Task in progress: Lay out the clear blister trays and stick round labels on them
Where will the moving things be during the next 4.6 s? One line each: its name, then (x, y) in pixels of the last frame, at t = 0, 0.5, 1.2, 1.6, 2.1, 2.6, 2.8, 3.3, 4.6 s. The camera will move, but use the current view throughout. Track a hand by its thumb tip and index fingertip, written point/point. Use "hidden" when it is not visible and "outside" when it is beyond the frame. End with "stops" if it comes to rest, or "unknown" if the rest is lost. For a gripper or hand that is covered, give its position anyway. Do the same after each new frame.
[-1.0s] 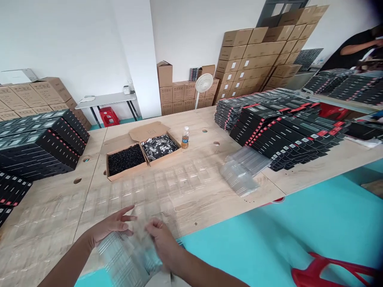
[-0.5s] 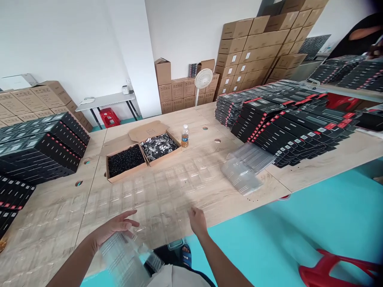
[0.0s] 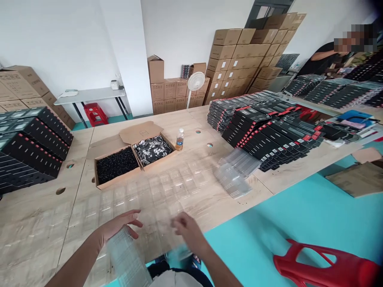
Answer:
stack of clear blister trays: (128, 257) (158, 258) (192, 247) (182, 233) (191, 226) (186, 229) (186, 227) (191, 225) (194, 227)
clear blister tray: hidden hidden hidden hidden hidden (230, 207) (227, 207) (243, 212) hidden
left hand: (136, 211)/(141, 210) (153, 228)/(158, 207) (186, 216)/(181, 213) (175, 199)/(176, 197) (190, 195)/(189, 190) (183, 196)/(185, 193) (184, 194)/(186, 192) (192, 196)/(192, 191) (190, 213)/(187, 206)
right hand: (174, 223)/(174, 224) (180, 224)/(178, 228) (197, 222)/(199, 231) (219, 198)/(222, 207) (193, 206)/(194, 216) (228, 193)/(230, 202) (224, 196)/(225, 202) (199, 212)/(202, 219) (215, 153)/(214, 153)

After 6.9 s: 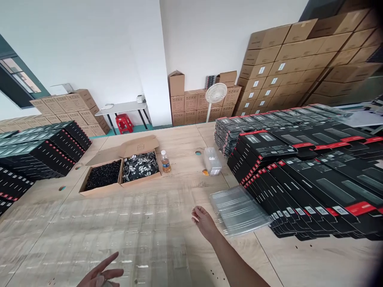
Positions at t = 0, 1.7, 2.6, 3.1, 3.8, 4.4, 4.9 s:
stack of clear blister trays: hidden (132, 266) (138, 267) (141, 268) (161, 258) (228, 244) (233, 230)
long stack of clear blister trays: (239, 210) (239, 210) (239, 210) (239, 210) (239, 210) (234, 217) (244, 192)
clear blister tray: hidden hidden hidden (206, 262) (191, 259) hidden hidden
left hand: (99, 268)/(121, 250) (130, 225)/(139, 214) unknown

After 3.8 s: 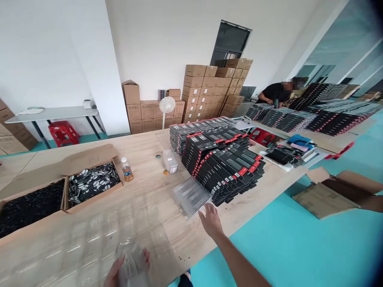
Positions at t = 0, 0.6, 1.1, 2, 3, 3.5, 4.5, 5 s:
stack of clear blister trays: (133, 265) (188, 222) (190, 210) (171, 202) (141, 262) (136, 245) (149, 236) (165, 228)
long stack of clear blister trays: (191, 197) (190, 200) (193, 177) (190, 159) stops
left hand: (127, 252)/(138, 244) (182, 206)/(183, 204) (182, 195)/(186, 195) (163, 192)/(165, 187) (123, 261)/(127, 242) (133, 220)/(132, 219) (144, 213)/(141, 215) (164, 205)/(159, 206)
right hand: (200, 211)/(201, 203) (195, 195)/(193, 188) (191, 194)/(185, 184) (198, 188)/(196, 186) (168, 209)/(164, 201) (151, 209)/(148, 207) (168, 189)/(169, 192) (170, 208)/(171, 216)

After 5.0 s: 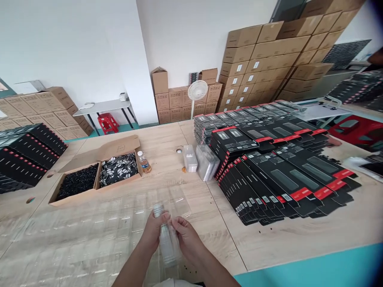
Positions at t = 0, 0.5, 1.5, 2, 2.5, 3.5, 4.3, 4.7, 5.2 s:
stack of clear blister trays: (166, 238) (170, 242) (172, 233) (174, 228) (187, 236) (188, 241) (202, 240) (212, 240) (183, 230)
left hand: (169, 212)/(166, 210) (172, 219)/(166, 216) (173, 212)/(169, 209) (178, 209)/(171, 205) (191, 216)/(184, 208) (188, 216)/(181, 211) (196, 208)/(196, 211) (211, 217)/(194, 204) (176, 210)/(166, 206)
right hand: (174, 219)/(176, 227) (188, 233)/(190, 233) (189, 198)/(190, 198) (208, 219)/(207, 223) (200, 229)/(199, 226) unknown

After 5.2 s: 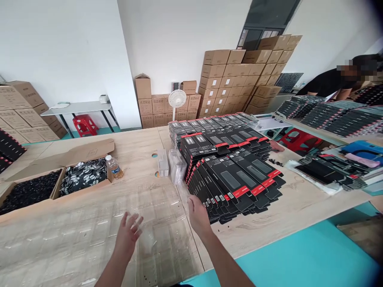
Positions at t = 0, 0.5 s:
stack of clear blister trays: (144, 234) (131, 256)
left hand: (138, 214)/(130, 211) (124, 232)/(123, 232)

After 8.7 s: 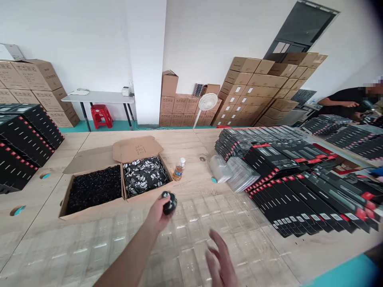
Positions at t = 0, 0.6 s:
handful of small black round labels: (169, 203) outside
left hand: (169, 196)/(168, 192) outside

